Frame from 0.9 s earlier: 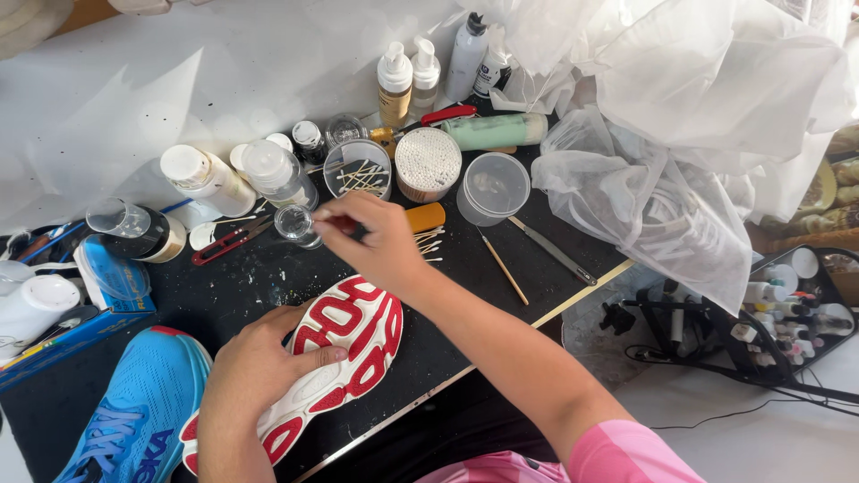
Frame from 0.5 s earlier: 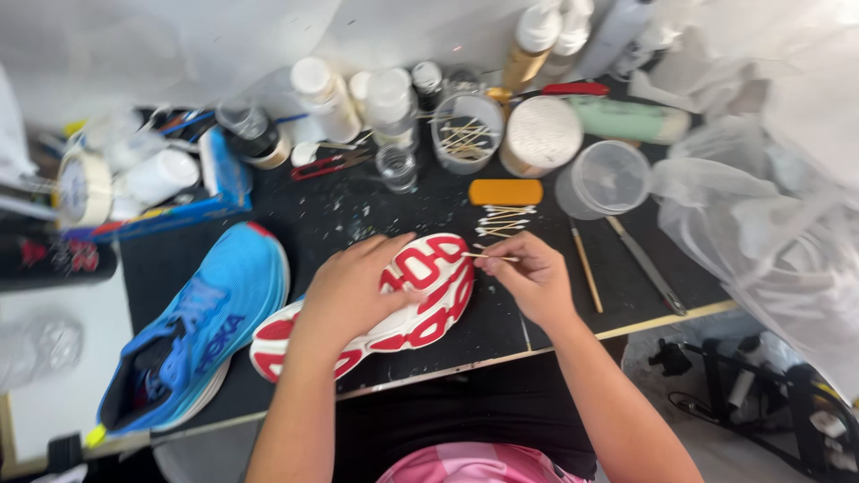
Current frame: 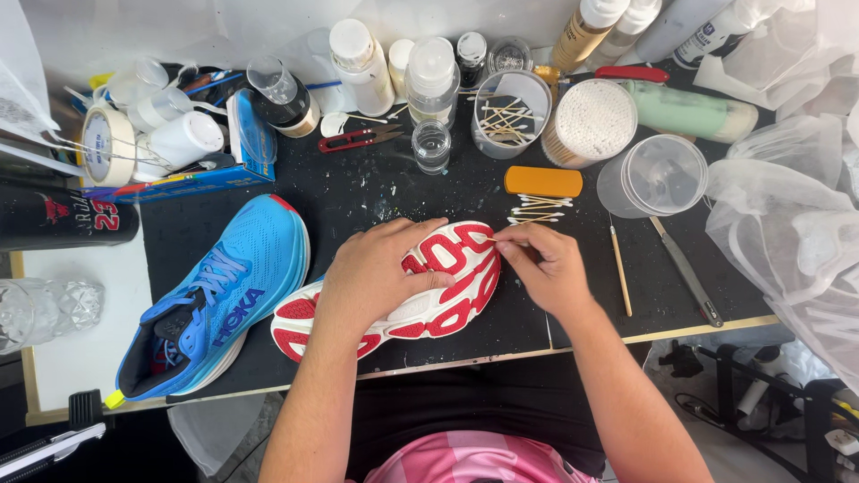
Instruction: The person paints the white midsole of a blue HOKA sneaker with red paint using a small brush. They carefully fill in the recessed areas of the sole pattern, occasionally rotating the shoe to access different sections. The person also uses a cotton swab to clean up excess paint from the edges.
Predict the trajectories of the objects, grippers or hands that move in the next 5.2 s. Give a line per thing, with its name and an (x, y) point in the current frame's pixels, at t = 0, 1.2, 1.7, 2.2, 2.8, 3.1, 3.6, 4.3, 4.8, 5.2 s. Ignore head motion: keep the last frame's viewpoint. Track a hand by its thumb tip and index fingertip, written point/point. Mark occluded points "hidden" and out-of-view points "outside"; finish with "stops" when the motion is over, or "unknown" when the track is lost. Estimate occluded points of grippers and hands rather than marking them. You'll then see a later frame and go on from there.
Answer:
wooden cotton swab: (502, 240) (498, 240) (498, 244) (499, 264) (473, 171) (439, 147) (475, 269) stops
left hand: (454, 286)/(444, 220) (455, 291)/(443, 224) (452, 291)/(442, 222) (454, 293)/(437, 222) (455, 297)/(436, 222) stops
right hand: (500, 245)/(499, 238) (497, 244)/(493, 236) (501, 247)/(495, 238) (488, 265)/(486, 257) (476, 174)/(473, 167) (446, 143)/(443, 142) (477, 277)/(470, 266) (469, 273)/(462, 262) (471, 280)/(464, 270) (467, 273)/(461, 264)

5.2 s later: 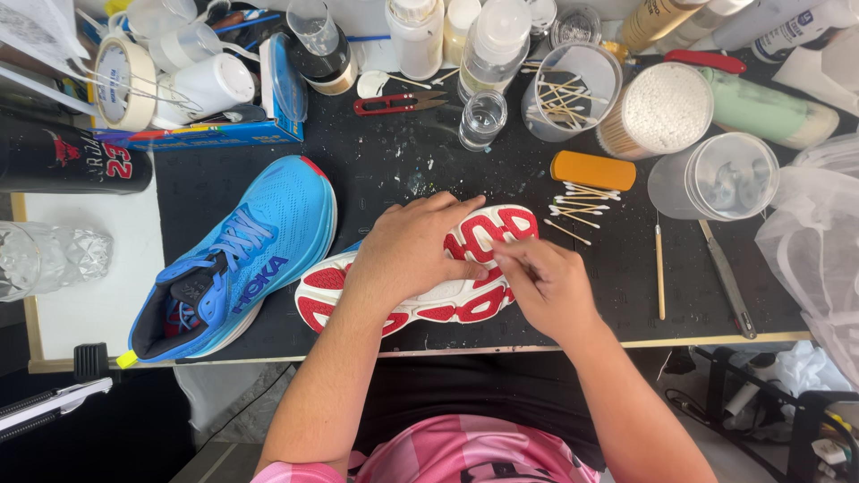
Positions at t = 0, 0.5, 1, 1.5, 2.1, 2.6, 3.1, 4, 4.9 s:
wooden cotton swab: (568, 231) (568, 231) (568, 231) (568, 231) (568, 231) (569, 232) (518, 116) (503, 281) (473, 250)
left hand: (488, 287)/(478, 201) (485, 286)/(474, 197) (478, 296)/(471, 193) (480, 300)/(465, 195) (481, 295)/(470, 202) (479, 289)/(469, 198) (477, 291)/(472, 202) (453, 261)/(459, 210) (449, 256)/(460, 213)
right hand: (501, 257)/(497, 246) (501, 255)/(497, 244) (510, 260)/(504, 247) (509, 267)/(506, 256) (594, 130)/(607, 110) (580, 244)/(586, 242) (546, 129)/(552, 127) (502, 288)/(504, 281) (473, 263)/(470, 248)

